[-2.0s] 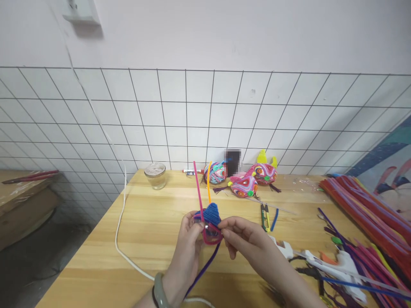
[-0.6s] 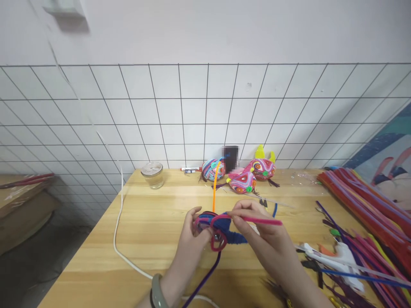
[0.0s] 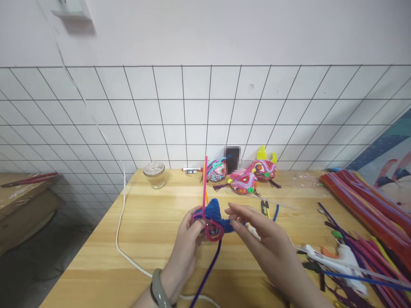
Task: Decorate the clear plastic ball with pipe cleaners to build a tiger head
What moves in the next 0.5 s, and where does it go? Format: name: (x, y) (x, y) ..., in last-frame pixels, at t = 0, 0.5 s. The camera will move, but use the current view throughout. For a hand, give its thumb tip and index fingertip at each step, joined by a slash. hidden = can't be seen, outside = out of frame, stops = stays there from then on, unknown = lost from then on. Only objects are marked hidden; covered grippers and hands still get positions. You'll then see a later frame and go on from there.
clear plastic ball with blue pipe-cleaner ears: (211, 225) (205, 218)
pink pipe cleaner: (205, 188) (183, 183)
left hand: (207, 217)/(209, 209) (197, 211)/(199, 207)
right hand: (234, 222)/(227, 208) (298, 241)/(295, 242)

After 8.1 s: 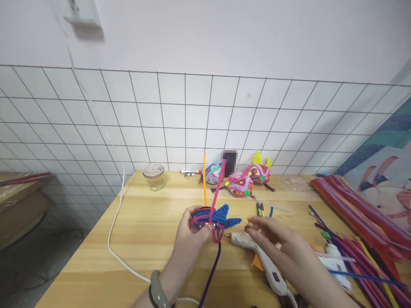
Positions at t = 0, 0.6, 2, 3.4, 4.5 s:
clear plastic ball with blue pipe-cleaner ears: (209, 225) (213, 227) (217, 230) stops
pink pipe cleaner: (217, 192) (262, 259) (255, 287) (260, 282) (256, 289)
left hand: (213, 221)/(204, 208) (214, 222)/(207, 212) (214, 225)/(214, 218) (216, 223)/(212, 213) (219, 224)/(212, 214)
right hand: (250, 231)/(246, 225) (235, 244)/(229, 245) (231, 241)/(218, 227) (229, 237)/(220, 229) (235, 245)/(220, 241)

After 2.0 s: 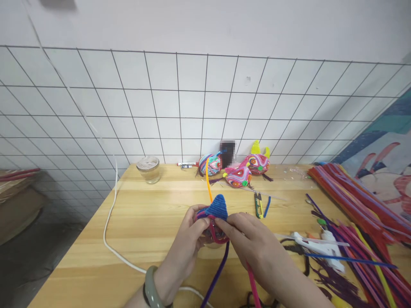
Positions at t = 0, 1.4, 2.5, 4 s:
right hand: (228, 234)/(214, 221) (225, 230)/(216, 222) (232, 238)/(217, 234) (227, 234)/(218, 224)

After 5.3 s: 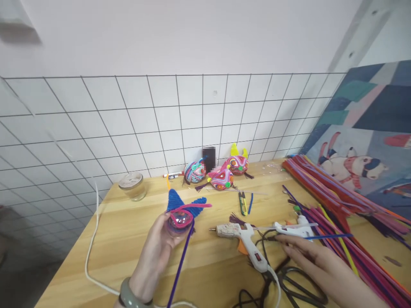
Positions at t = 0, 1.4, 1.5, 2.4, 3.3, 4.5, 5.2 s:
clear plastic ball with blue pipe-cleaner ears: (181, 219) (175, 217) (180, 219) (189, 229) (191, 235) (184, 222) (185, 225)
black scissors: (286, 279) hidden hidden (210, 239) (215, 241) (211, 201) (211, 201)
pink pipe cleaner: (195, 206) (186, 198) (204, 208) (228, 235) (221, 210) (210, 195) (210, 195)
left hand: (173, 214)/(178, 211) (167, 212)/(171, 211) (170, 214)/(174, 211) (183, 221)/(183, 217) (185, 222)/(190, 223) (176, 215)/(179, 212) (186, 218)/(182, 211)

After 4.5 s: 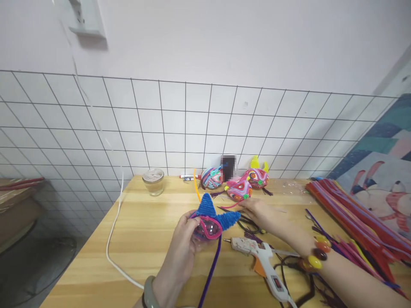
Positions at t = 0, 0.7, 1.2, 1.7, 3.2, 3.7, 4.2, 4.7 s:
left hand: (201, 217)/(202, 214) (212, 222)/(207, 214) (213, 221)/(205, 212) (208, 218)/(206, 213) (211, 220)/(211, 212) unknown
right hand: (242, 209)/(237, 212) (220, 226)/(224, 234) (223, 222)/(222, 233) (230, 233)/(211, 226) (253, 234)/(244, 207) unknown

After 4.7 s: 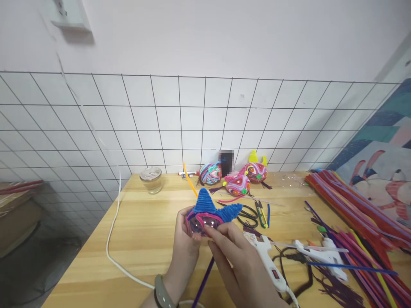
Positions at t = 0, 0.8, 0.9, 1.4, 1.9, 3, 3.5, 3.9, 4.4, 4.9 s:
clear plastic ball with blue pipe-cleaner ears: (205, 222) (197, 215) (197, 216) (206, 218) (203, 219) (202, 225) (190, 277) (208, 242) (188, 224) (184, 215)
left hand: (202, 235)/(196, 209) (181, 220)/(190, 207) (183, 222)/(189, 207) (186, 216)/(197, 208) (159, 221)/(154, 233) (191, 230)/(187, 228) (192, 229)/(187, 232) (192, 232)/(196, 220) (182, 236)/(188, 218) (179, 224)/(183, 211)
right hand: (216, 244)/(202, 229) (225, 232)/(222, 218) (221, 233)/(220, 215) (205, 230)/(205, 210) (203, 229)/(204, 209) (198, 240)/(202, 216) outside/(192, 252) (206, 261)/(210, 229) (235, 253)/(235, 234) (263, 265)/(272, 276)

